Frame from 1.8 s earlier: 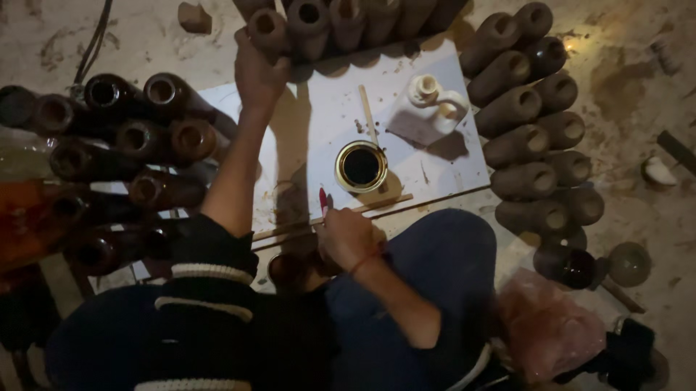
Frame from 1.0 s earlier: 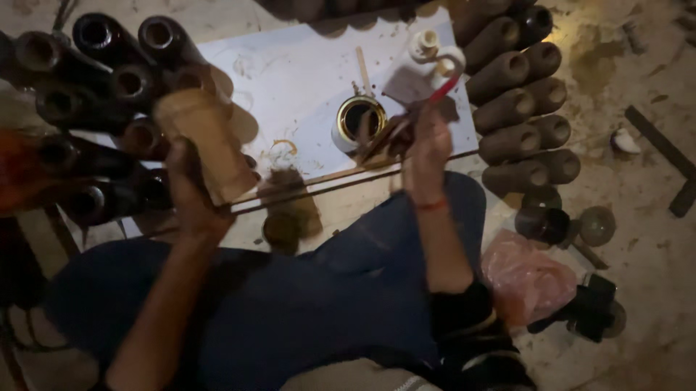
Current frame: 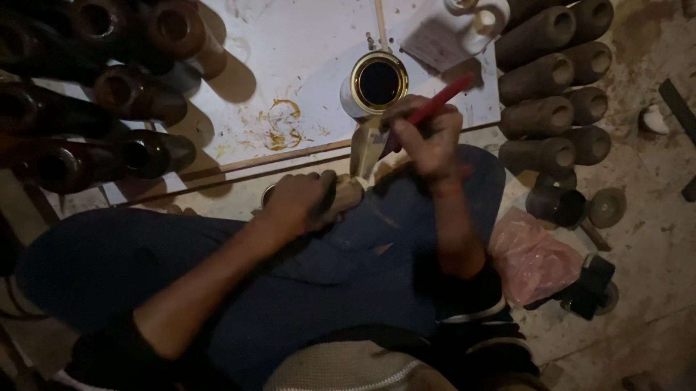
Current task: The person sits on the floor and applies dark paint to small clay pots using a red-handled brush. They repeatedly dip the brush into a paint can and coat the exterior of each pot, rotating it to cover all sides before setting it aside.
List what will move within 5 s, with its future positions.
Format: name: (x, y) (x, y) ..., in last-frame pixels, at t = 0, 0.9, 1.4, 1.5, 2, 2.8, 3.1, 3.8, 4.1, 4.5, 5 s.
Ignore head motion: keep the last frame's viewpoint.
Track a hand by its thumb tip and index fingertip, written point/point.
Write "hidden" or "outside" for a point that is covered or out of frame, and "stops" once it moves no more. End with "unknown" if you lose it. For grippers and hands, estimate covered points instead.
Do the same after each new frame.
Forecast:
light brown cylindrical pot: (324, 197) (326, 197) (331, 194) (330, 195) (297, 133) (278, 129) (283, 122) (302, 124) stops
red-handled paintbrush: (411, 122) (522, 108) (475, 78) (462, 74) (441, 66) (473, 66) (463, 70) (418, 143) (379, 173) (379, 187) (371, 181)
dark red sandpaper piece: (381, 133) (446, 132) hidden hidden hidden hidden hidden (438, 91) stops
left hand: (341, 220)/(328, 182) (439, 149)/(434, 137) (331, 219)/(333, 169) (329, 219)/(335, 172) (316, 161)/(292, 112) (235, 101)/(290, 107) (291, 138)/(292, 101) (333, 164)/(298, 96) (333, 149)/(279, 94) (329, 149)/(282, 101) (317, 156)/(300, 92)
right hand: (399, 122)/(394, 116) (561, 82)/(524, 73) (473, 82)/(475, 40) (449, 82)/(462, 42) (409, 73)/(422, 51) (452, 61)/(459, 62) (465, 61)/(461, 62) (397, 129)/(402, 110) (360, 164)/(368, 138) (356, 165)/(365, 147) (343, 179)/(345, 165)

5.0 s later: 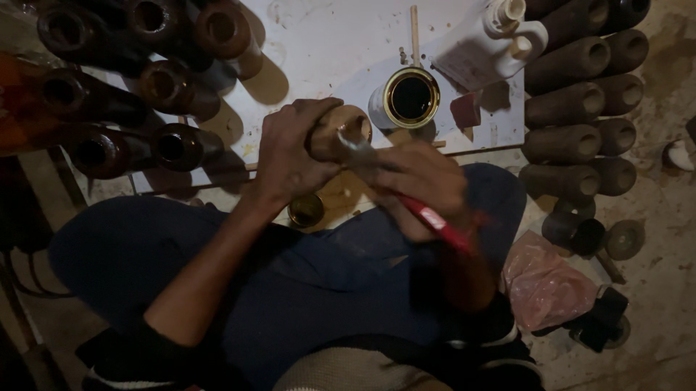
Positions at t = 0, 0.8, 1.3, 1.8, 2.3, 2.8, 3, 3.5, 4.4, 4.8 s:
light brown cylindrical pot: (338, 134) (336, 141) (336, 135) (339, 138) (337, 141) (336, 146) (334, 146) (323, 141) (328, 146) (330, 144)
red-handled paintbrush: (402, 193) (441, 152) (433, 189) (430, 200) (457, 149) (449, 195) (459, 138) (425, 212) (426, 203) (434, 217)
left hand: (346, 164)/(338, 102) (335, 164)/(349, 115) (321, 145)/(339, 105) (331, 129)/(342, 111) (332, 132)/(341, 118) (343, 143)/(350, 133) (340, 139)/(348, 130) (351, 180)/(341, 112) (348, 189)/(352, 124) (349, 181)/(347, 116)
right hand: (375, 189)/(379, 176) (427, 152)/(410, 139) (416, 183)/(404, 170) (416, 189)/(394, 177) (454, 144)/(425, 138) (418, 176)/(403, 170) (448, 136)/(428, 140) (415, 211)/(396, 186) (422, 199)/(396, 187) (434, 215)/(401, 196)

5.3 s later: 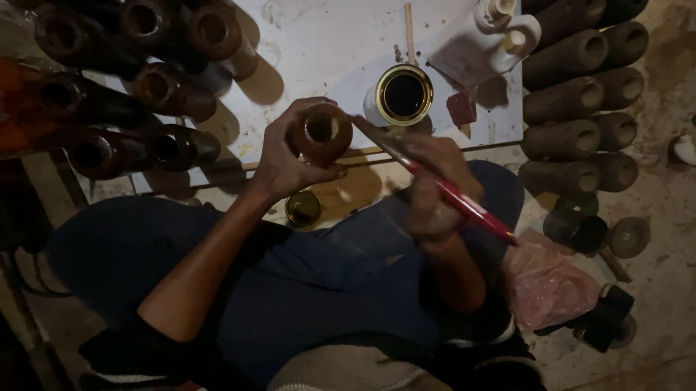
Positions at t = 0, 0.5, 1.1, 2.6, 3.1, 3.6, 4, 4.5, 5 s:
light brown cylindrical pot: (320, 133) (310, 116) (300, 129) (305, 132) (297, 125) (297, 112) (304, 113) (292, 110) (296, 107)
red-handled paintbrush: (433, 179) (474, 119) (468, 99) (486, 95) (461, 85) (485, 80) (462, 95) (379, 173) (344, 174)
left hand: (345, 175)/(332, 109) (339, 143)/(310, 93) (321, 165)/(273, 93) (342, 152)/(322, 79) (230, 139)/(203, 118) (220, 152)/(214, 119) (219, 161)/(220, 117) (232, 170)/(217, 124) (239, 179)/(222, 127)
right hand: (416, 176)/(396, 159) (491, 111)/(467, 111) (483, 92)/(463, 88) (471, 90)/(474, 79) (448, 78)/(450, 74) (473, 72)/(470, 73) (467, 89)/(453, 90) (347, 137)/(352, 121) (328, 146)/(330, 127)

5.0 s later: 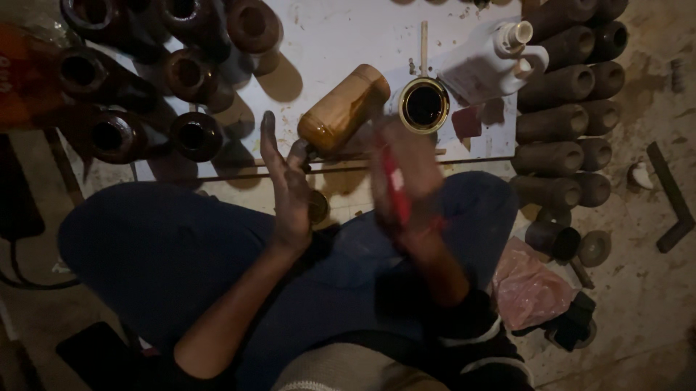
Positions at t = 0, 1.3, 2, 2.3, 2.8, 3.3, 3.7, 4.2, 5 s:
light brown cylindrical pot: (344, 108) (343, 111) (352, 125) (356, 128) (345, 123) (330, 121) (333, 129) (336, 133) (323, 151)
red-handled paintbrush: (391, 174) (391, 188) (451, 123) (398, 184) (512, 105) (482, 88) (504, 94) (492, 96) (376, 85)
left hand: (287, 172)/(263, 120) (263, 165)/(253, 117) (309, 190)/(272, 127) (317, 195)/(281, 131) (289, 177)/(253, 121) (349, 178)/(292, 116) (340, 170)/(293, 114) (331, 192)/(302, 127) (321, 234)/(318, 197)
right hand: (378, 147)/(382, 129) (362, 169)/(365, 166) (427, 118)/(429, 106) (371, 165)/(378, 149) (485, 98)/(483, 91) (462, 86)/(467, 84) (491, 86)/(483, 98) (484, 88)/(471, 95) (355, 91)/(363, 81)

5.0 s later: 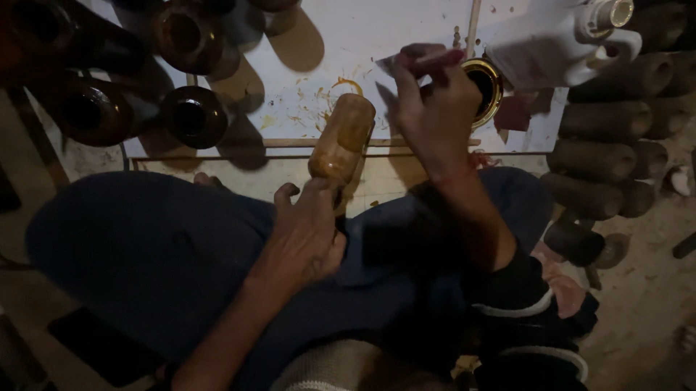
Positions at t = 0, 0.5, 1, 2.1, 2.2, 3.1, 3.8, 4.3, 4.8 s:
red-handled paintbrush: (419, 65) (404, 98) (401, 132) (405, 133) (399, 143) (432, 127) (419, 113) (423, 167) (409, 169)
left hand: (334, 233)/(333, 193) (333, 237)/(334, 202) (334, 238)/(335, 204) (330, 229)/(318, 183) (330, 228)/(320, 183) (326, 227)/(314, 176) (328, 229)/(316, 179) (330, 227)/(306, 164) (329, 227)/(309, 164)
right hand: (392, 70)/(403, 58) (385, 109)/(385, 102) (374, 145)/(370, 139) (385, 126)/(392, 115) (382, 140)/(386, 125) (403, 123)/(402, 113) (394, 113)/(398, 97) (395, 176)/(392, 170) (390, 173)/(392, 159)

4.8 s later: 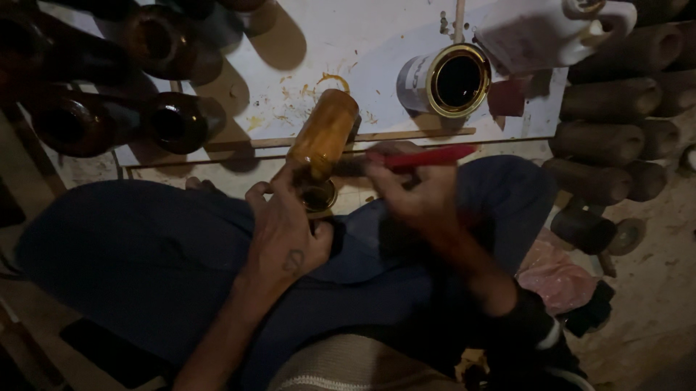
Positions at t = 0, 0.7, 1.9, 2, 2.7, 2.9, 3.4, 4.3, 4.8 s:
light brown cylindrical pot: (323, 134) (324, 136) (318, 124) (315, 119) (342, 101) (334, 101) (316, 123) (375, 114) (368, 121)
red-handled paintbrush: (394, 162) (439, 158) (478, 136) (485, 135) (501, 137) (506, 137) (554, 114) (571, 121) (566, 110)
left hand: (317, 225)/(292, 163) (321, 231)/(274, 144) (322, 201)/(255, 124) (318, 197)/(252, 118) (356, 136)/(357, 41) (350, 111)/outside (301, 170)/(230, 114) (305, 172)/(265, 97) (297, 168)/(269, 105)
right hand: (374, 167)/(376, 153) (409, 158)/(413, 146) (458, 130)/(463, 112) (465, 128)/(471, 111) (484, 132)/(484, 113) (488, 130)/(487, 112) (538, 107)/(528, 109) (572, 111)/(552, 126) (544, 99)/(540, 101)

